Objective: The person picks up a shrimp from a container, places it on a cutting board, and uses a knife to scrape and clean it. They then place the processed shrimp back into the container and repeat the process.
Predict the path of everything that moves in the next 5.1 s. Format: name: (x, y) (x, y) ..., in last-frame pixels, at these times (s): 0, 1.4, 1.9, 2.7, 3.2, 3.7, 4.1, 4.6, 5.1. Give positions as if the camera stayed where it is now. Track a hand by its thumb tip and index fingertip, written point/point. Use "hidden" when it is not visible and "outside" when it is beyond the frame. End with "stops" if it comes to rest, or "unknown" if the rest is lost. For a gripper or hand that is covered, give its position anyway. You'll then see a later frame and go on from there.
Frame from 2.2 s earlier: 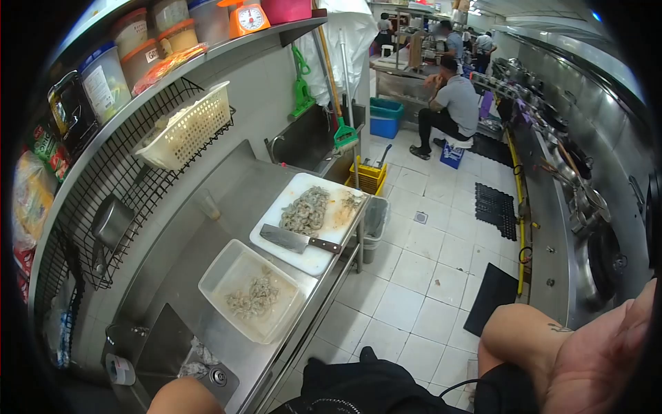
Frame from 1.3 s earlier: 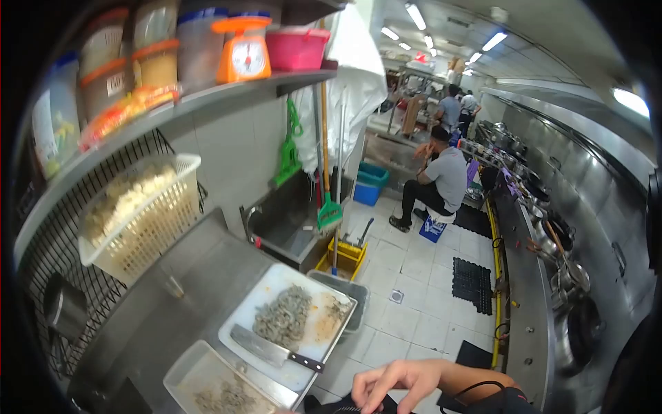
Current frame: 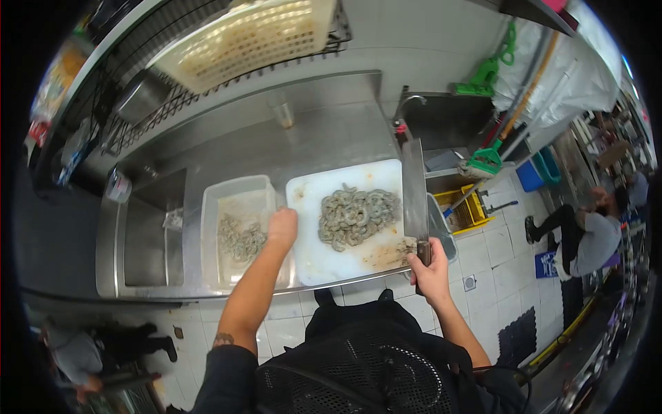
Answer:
steel cleaver with dark handle: (417, 207) (419, 233) (460, 268) (434, 255) (419, 282) (413, 282) (410, 280) (424, 300) (423, 290)
raw grey shrimp: hidden hidden (397, 205) (380, 245) (389, 256) stops
left hand: (288, 220)/(290, 218) (275, 241)/(279, 232) (396, 218)/(398, 216) (382, 250)/(387, 243) (387, 258)/(386, 256) (385, 259)/(383, 257) (381, 258)/(382, 255) (379, 260)/(381, 256) (385, 261)/(387, 259)
right hand: (407, 257)/(416, 243) (416, 269)/(419, 262) (456, 298)/(455, 293) (443, 289)/(440, 284) (434, 302)/(433, 308) (431, 302)/(425, 306) (427, 301)/(422, 304) (443, 313)/(443, 320) (438, 313)/(440, 319)

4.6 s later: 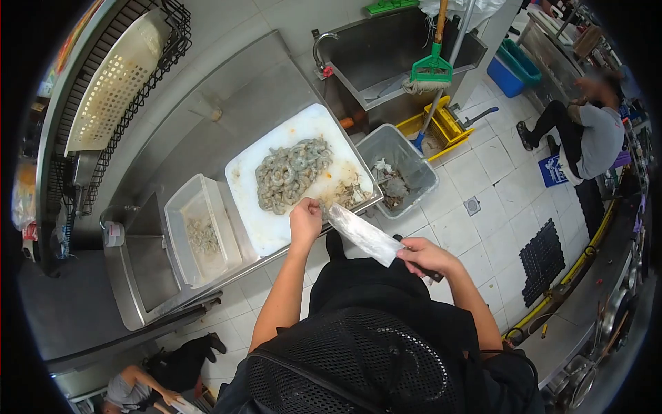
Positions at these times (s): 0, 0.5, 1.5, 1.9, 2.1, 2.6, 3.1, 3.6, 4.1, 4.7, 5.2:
steel cleaver with dark handle: (374, 240) (367, 229) (363, 229) (368, 220) (368, 219) (361, 224) (364, 223) (370, 229) (345, 224) (325, 234) (319, 231)
raw grey shrimp: (320, 208) (320, 205) (219, 221) (305, 202) (316, 206) (317, 208) (200, 231) hidden hidden hidden hidden
raw grey shrimp: hidden hidden hidden hidden hidden hidden hidden (265, 203) (268, 222) stops
left hand: (314, 210)/(316, 205) (318, 209)/(318, 206) (222, 222)/(220, 220) (307, 206)/(304, 203) (321, 209)/(318, 207) (318, 211)/(314, 209) (221, 231)/(217, 224) (274, 217)/(273, 214) (269, 228)/(265, 225) (266, 228)/(262, 226) (271, 226)/(267, 226)
right hand: (397, 251)/(401, 259) (386, 253)/(392, 260) (383, 252)/(389, 256) (386, 247)/(394, 248) (386, 248)/(394, 248) (380, 252)/(389, 250) (383, 242)/(391, 251) (394, 252)/(403, 256) (362, 257)/(369, 251) (352, 260)/(357, 253) (343, 256)/(350, 250)

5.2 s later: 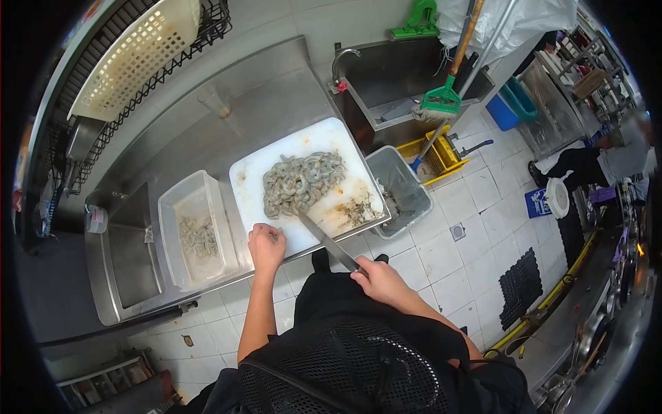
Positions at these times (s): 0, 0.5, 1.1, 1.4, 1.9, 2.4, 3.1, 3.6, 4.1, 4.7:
steel cleaver with dark handle: (334, 246) (420, 198) (415, 183) (415, 184) (410, 186) (393, 215) (395, 221) (368, 238) (366, 238) (387, 241)
raw grey shrimp: (274, 235) (256, 249) (274, 235) (289, 232) (307, 219) (327, 217) (330, 217) (329, 217) (330, 220) (335, 215)
left hand: (278, 236)/(274, 235) (261, 246)/(257, 247) (279, 236)/(275, 236) (292, 234)/(287, 233) (314, 222)/(308, 219) (332, 223)/(330, 216) stops
right hand: (356, 273)/(363, 267) (423, 225)/(431, 223) (418, 211)/(423, 204) (420, 212)/(423, 203) (419, 217)/(427, 201) (402, 232)/(404, 243) (408, 243)/(408, 248) (384, 252)/(387, 252) (379, 254)/(383, 255) (401, 261)/(400, 260)

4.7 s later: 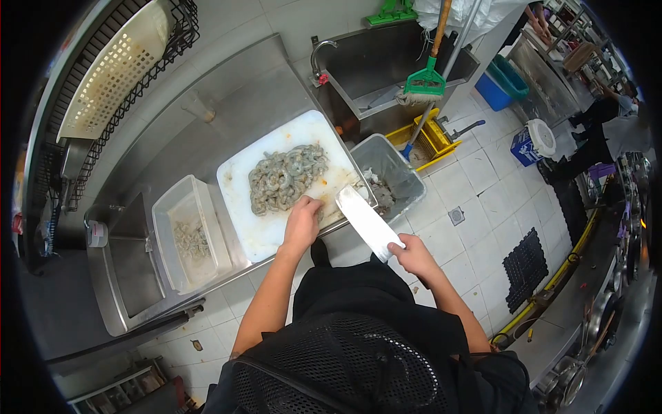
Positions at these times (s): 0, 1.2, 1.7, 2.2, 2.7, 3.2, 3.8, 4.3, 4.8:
steel cleaver with dark handle: (373, 229) (369, 226) (376, 222) (374, 220) (374, 220) (371, 222) (372, 223) (388, 207) (398, 221)
raw grey shrimp: (319, 206) (331, 200) (328, 204) (328, 204) (333, 208) (324, 204) (319, 205) (182, 239) hidden
left hand: (313, 213)/(318, 206) (328, 205)/(329, 201) (326, 207)/(325, 203) (326, 208)/(324, 204) (320, 200)/(322, 196) (325, 209)/(325, 199) (322, 210)/(317, 201) (191, 236)/(187, 233) (285, 195)/(281, 183)
right hand: (389, 248)/(389, 247) (392, 247)/(387, 221) (396, 244)/(391, 218) (397, 244)/(392, 217) (395, 245)/(393, 218) (391, 248)/(391, 220) (392, 246)/(391, 219) (398, 224)/(400, 213) (408, 235)/(410, 237)

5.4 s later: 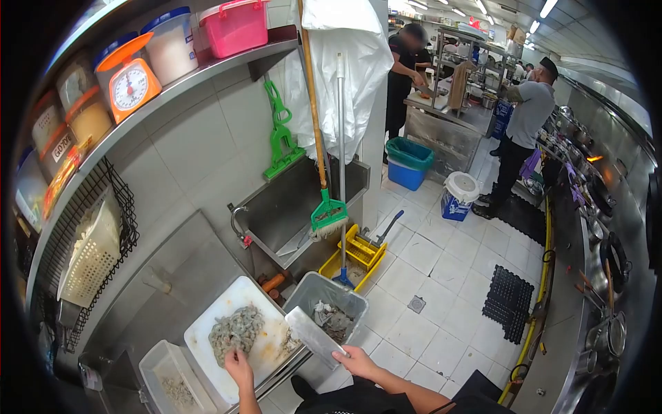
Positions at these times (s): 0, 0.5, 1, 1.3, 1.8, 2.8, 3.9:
steel cleaver with dark handle: (320, 341) (309, 349) (289, 369) (289, 373) (283, 372) (306, 370) (291, 366)
raw grey shrimp: (234, 352) (258, 348) (252, 355) (253, 356) (255, 359) (260, 350) (258, 357)
left hand: (239, 351)/(236, 347) (258, 353)/(259, 353) (251, 359)/(252, 358) (253, 360)/(253, 358) (253, 363)/(256, 359) (259, 358)/(261, 354) (258, 362)/(256, 359)
right hand: (333, 353)/(335, 355) (323, 370)/(322, 351) (305, 389)/(300, 365) (305, 391)/(298, 367) (296, 391)/(292, 366) (320, 391)/(318, 368) (315, 384)/(301, 361)

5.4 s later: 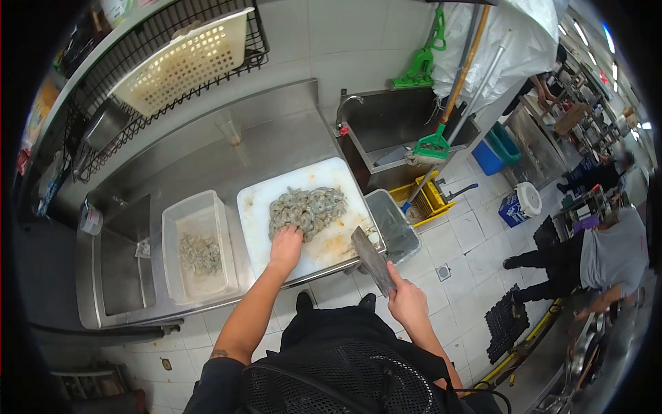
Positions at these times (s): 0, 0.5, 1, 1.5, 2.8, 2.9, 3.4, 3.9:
steel cleaver with dark handle: (376, 267) (382, 266) (367, 268) (362, 271) (371, 274) (375, 275) (372, 273) (370, 268)
raw grey shrimp: (291, 228) (333, 240) (337, 244) (337, 245) (338, 244) (341, 244) (327, 246) (324, 251)
left hand: (295, 240)/(299, 238) (335, 246)/(333, 246) (335, 246)/(337, 244) (333, 248)/(337, 245) (336, 247)/(338, 245) (337, 247)/(339, 246) (327, 248)/(325, 246) (319, 252)/(319, 249)
right hand: (392, 293)/(391, 262) (390, 294)/(396, 265) (378, 292)/(382, 265) (369, 294)/(376, 268) (385, 303)/(385, 272) (386, 301)/(387, 269) stops

